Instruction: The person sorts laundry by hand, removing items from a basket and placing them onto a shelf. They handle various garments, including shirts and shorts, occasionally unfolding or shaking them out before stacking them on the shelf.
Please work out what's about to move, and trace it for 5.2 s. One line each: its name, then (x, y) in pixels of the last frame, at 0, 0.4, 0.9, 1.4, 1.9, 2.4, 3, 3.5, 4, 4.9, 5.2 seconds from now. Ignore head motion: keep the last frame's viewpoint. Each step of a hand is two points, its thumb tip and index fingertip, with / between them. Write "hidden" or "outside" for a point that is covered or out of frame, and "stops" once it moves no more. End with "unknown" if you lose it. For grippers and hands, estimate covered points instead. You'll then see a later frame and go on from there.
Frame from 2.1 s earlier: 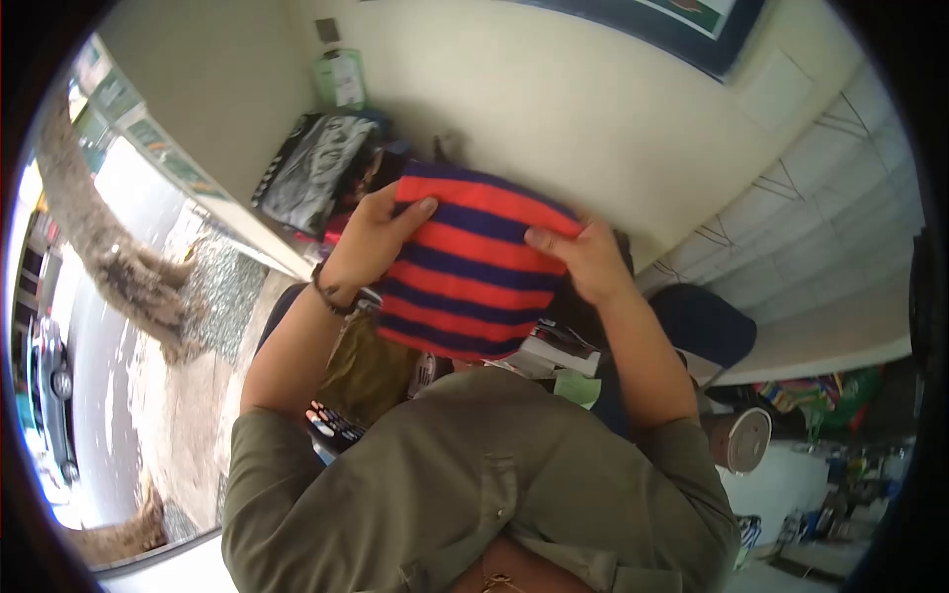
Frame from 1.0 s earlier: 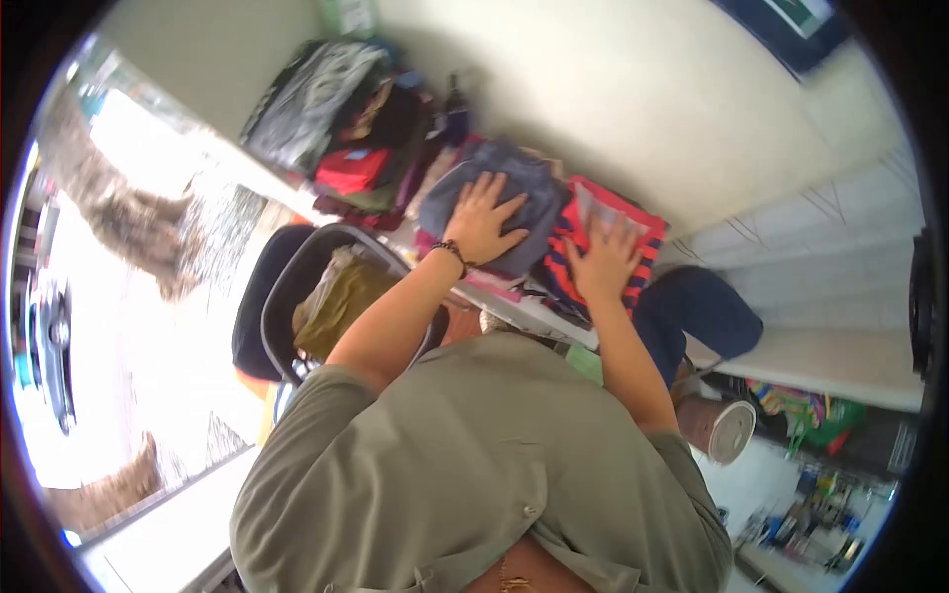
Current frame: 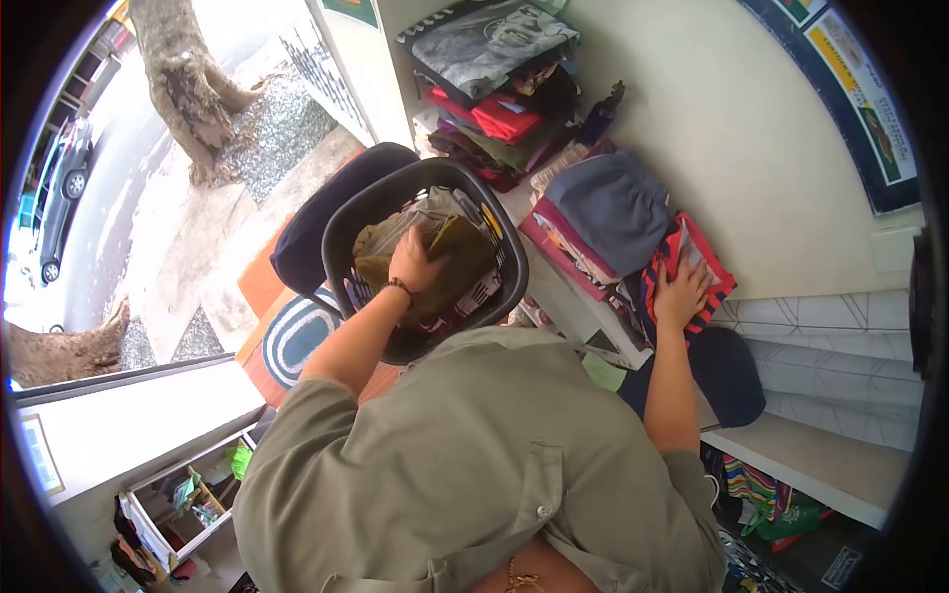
olive green folded garment: (442, 264) (438, 270) (638, 165) (622, 203) (609, 202) stops
red T-shirt with white print: (467, 304) (467, 304) (467, 304) (467, 304) (467, 304) (449, 274) (530, 221) (768, 239) (686, 262) stops
beige shorts: (397, 231) (397, 231) (397, 231) (397, 231) (397, 231) (397, 231) (397, 231) (397, 231) (397, 231) (433, 254) (422, 254)
left hand: (443, 256)/(427, 228) (429, 261)/(429, 247) (631, 83)/(635, 88) (587, 180)/(571, 149) (409, 255)/(395, 224) (452, 275)/(430, 257) (476, 231)/(488, 209) (724, 211)/(749, 204) (637, 231)/(646, 192) (406, 268)/(387, 249) (411, 288)/(413, 257)

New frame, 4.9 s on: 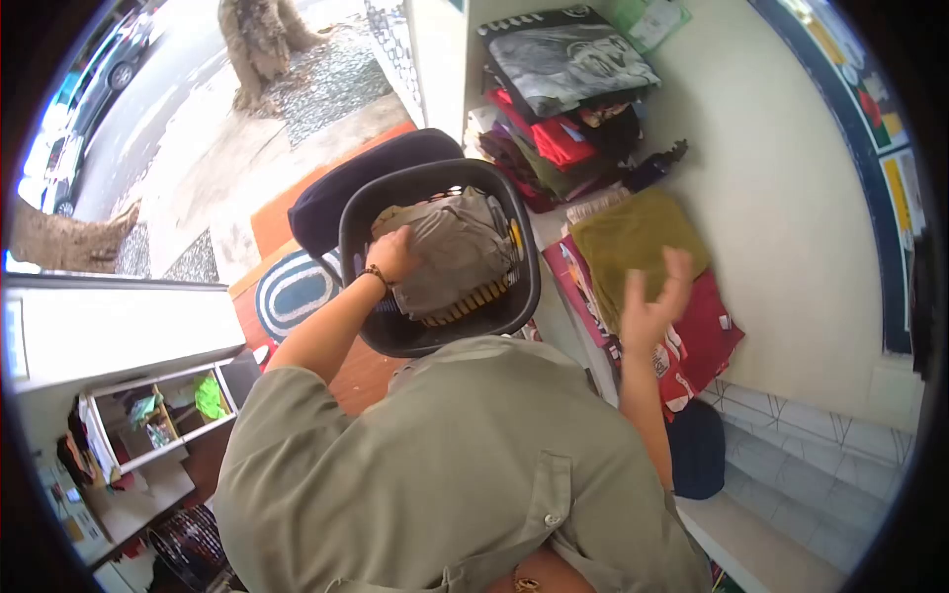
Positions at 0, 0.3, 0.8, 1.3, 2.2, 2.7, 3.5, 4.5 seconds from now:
beige shorts: (451, 252) (443, 255) (367, 180) (712, 86) (672, 258) (694, 222) (646, 239) (653, 252)
yellow and black striped shirt: (472, 304) (472, 304) (472, 304) (472, 304) (472, 304) (472, 304) (456, 273) (545, 285)
left hand: (421, 259)/(408, 236) (422, 288)/(434, 259) (252, 162)/(251, 140) (662, 128)/(654, 46) (640, 249)/(634, 222) (524, 239)/(531, 232) (464, 257)/(461, 233) (519, 243)/(537, 224)
right hand: (632, 272)/(666, 248) (479, 270)/(472, 231) (440, 173)/(422, 132) (833, 200)/(842, 163) (669, 308)/(645, 300) (740, 252)/(723, 237) (631, 286)/(686, 262) (586, 325)/(621, 248)

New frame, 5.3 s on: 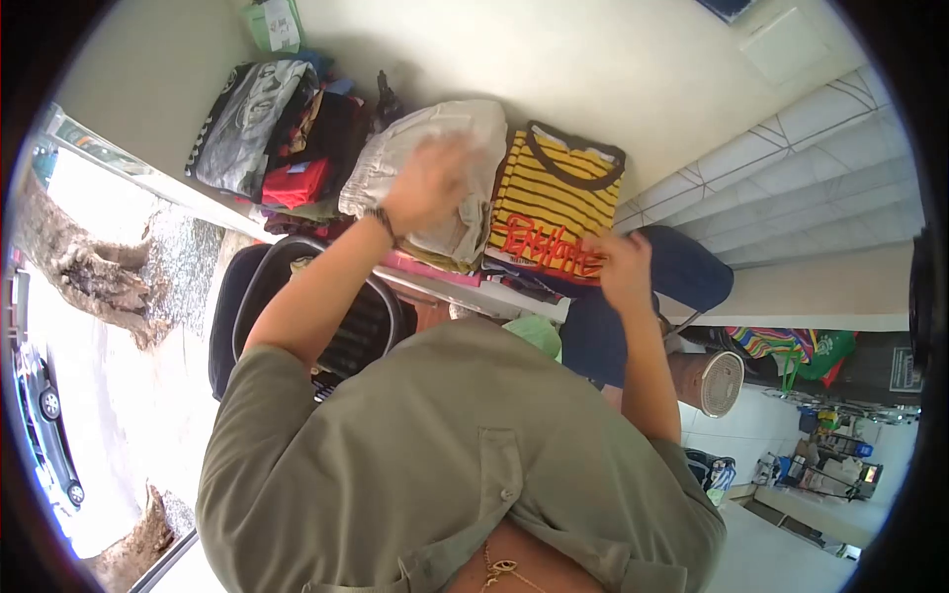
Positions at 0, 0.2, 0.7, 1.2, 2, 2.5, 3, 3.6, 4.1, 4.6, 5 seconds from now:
yellow and black striped shirt: (556, 205) (542, 263) stops
green and black striped shirt: (356, 334) (356, 334) (356, 334) (331, 331) (386, 242) (562, 194) stops
yellow Calvin Klein T-shirt: (293, 308) (293, 308) (293, 308) (293, 308) (293, 308) (293, 308) (293, 308) (293, 308) (311, 314) (333, 307) (604, 98)
left hand: (464, 182)/(486, 153) (488, 188)/(471, 148) (384, 249)/(379, 230) (338, 324)/(317, 303) (350, 213)/(357, 170) (499, 204)/(525, 191) (371, 321)/(373, 304) (329, 311)/(313, 296) (305, 317)/(299, 312) (245, 298)/(246, 271) (493, 101)/(538, 80)
right hand: (609, 258)/(591, 239) (566, 162)/(588, 125) (523, 196)/(547, 165) (526, 196)/(548, 163) (454, 226)/(454, 183) (611, 264)/(595, 249) (504, 221)/(516, 181) (511, 215)/(517, 182) (511, 213)/(519, 182) (408, 338)/(388, 223) (692, 181)/(697, 160)

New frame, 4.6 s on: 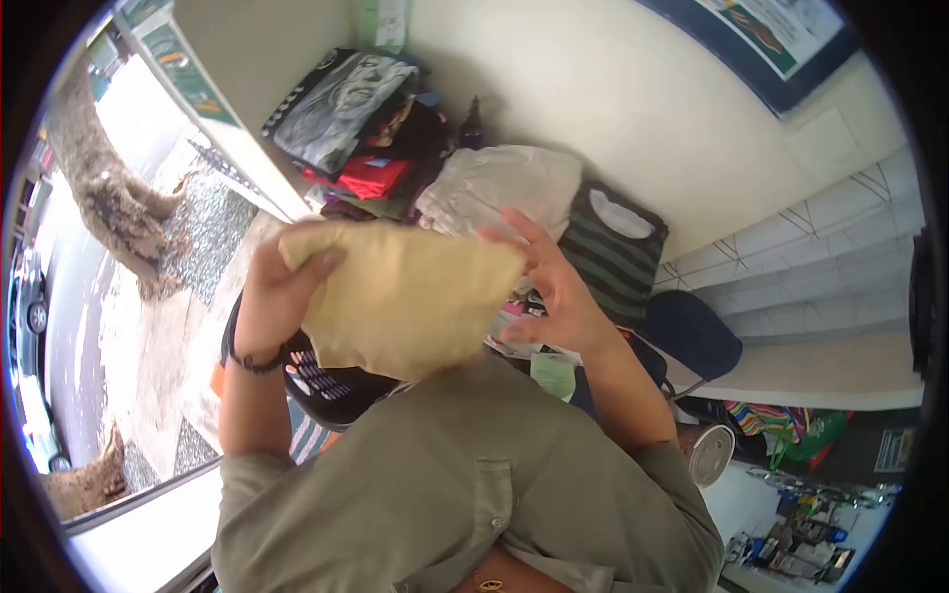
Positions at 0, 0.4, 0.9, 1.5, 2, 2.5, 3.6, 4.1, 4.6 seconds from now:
yellow Calvin Klein T-shirt: (408, 294) (679, 169) (613, 251) stops
pale yellow shirt with black graphic: hidden (376, 261) (376, 261) (376, 261) (349, 297) (373, 325) (541, 161) (517, 200) (517, 200)
rust-red garment: hidden hidden hidden hidden hidden (334, 311) hidden (360, 313) (371, 312)
left hand: (336, 256)/(345, 231) (608, 151)/(647, 144) (548, 165)/(547, 126) (537, 223)/(534, 199) (338, 299)/(323, 278) (370, 323)/(363, 320) (441, 176)/(466, 160) (348, 345)/(337, 331) (381, 332)/(372, 327)
right hand: (501, 329)/(500, 226) (737, 245)/(744, 228) (709, 226)/(736, 190) (581, 224)/(605, 199) (582, 223)/(603, 199) (585, 228)/(607, 204) (548, 255)/(540, 233) (481, 227)/(498, 187) (486, 225)/(500, 187)

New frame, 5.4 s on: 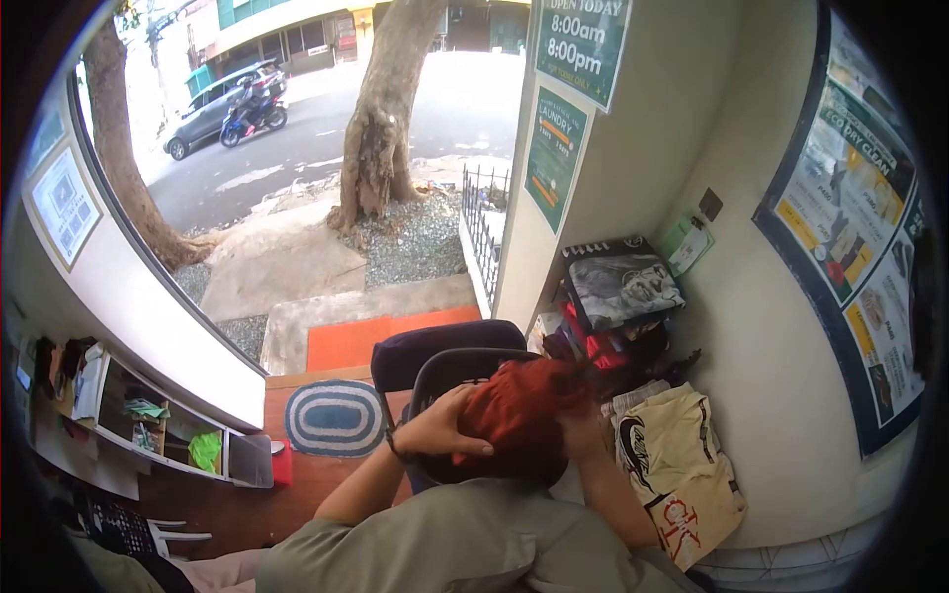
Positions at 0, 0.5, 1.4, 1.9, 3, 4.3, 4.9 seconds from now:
rust-red garment: (522, 415) (487, 440) (559, 416) (730, 427) (695, 443) (673, 439) (673, 439)
left hand: (490, 451)/(493, 387) (485, 452)/(494, 415) (574, 379)/(576, 362) (674, 452)/(705, 444) (680, 457)/(690, 447) (474, 439)/(472, 413) (494, 437)/(493, 430)
right hand: (543, 412)/(546, 375) (508, 465)/(522, 416) (607, 434)/(612, 390) (780, 454)/(786, 440) (717, 445)/(714, 434) (667, 493)/(695, 496) (584, 495)/(607, 480)

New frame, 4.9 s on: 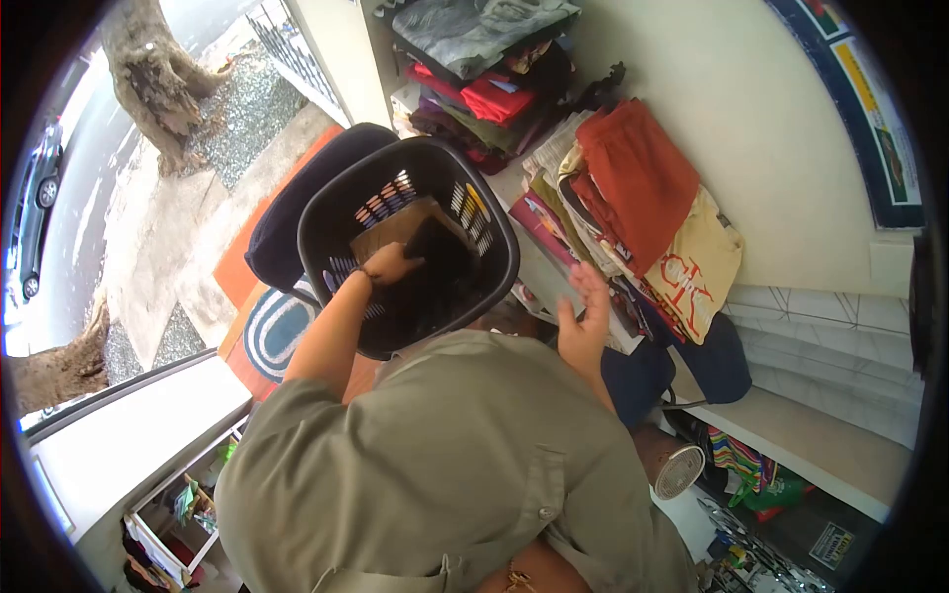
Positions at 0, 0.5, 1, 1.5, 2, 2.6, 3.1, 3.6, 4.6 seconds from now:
black folded garment: (439, 255) (568, 215) (700, 255) stops
tan and blue palm-print garment: (394, 230) (394, 230) (394, 230) (394, 230) (394, 230) (416, 255) (417, 254) (414, 254) (645, 195)
left hand: (421, 262)/(415, 252) (559, 187)/(566, 173) (664, 252)/(670, 208) (653, 223)/(660, 178) (486, 189)/(487, 180) (423, 293)/(426, 271) (398, 287)/(400, 282) (399, 276)/(396, 268) (548, 268)/(561, 200)
right hand: (562, 296)/(581, 266) (629, 259)/(597, 214) (723, 280)/(731, 270) (673, 245)/(706, 232) (673, 251)/(704, 239) (679, 248)/(705, 236) (680, 247)/(705, 235) (679, 246)/(705, 235) (717, 229)/(697, 192)

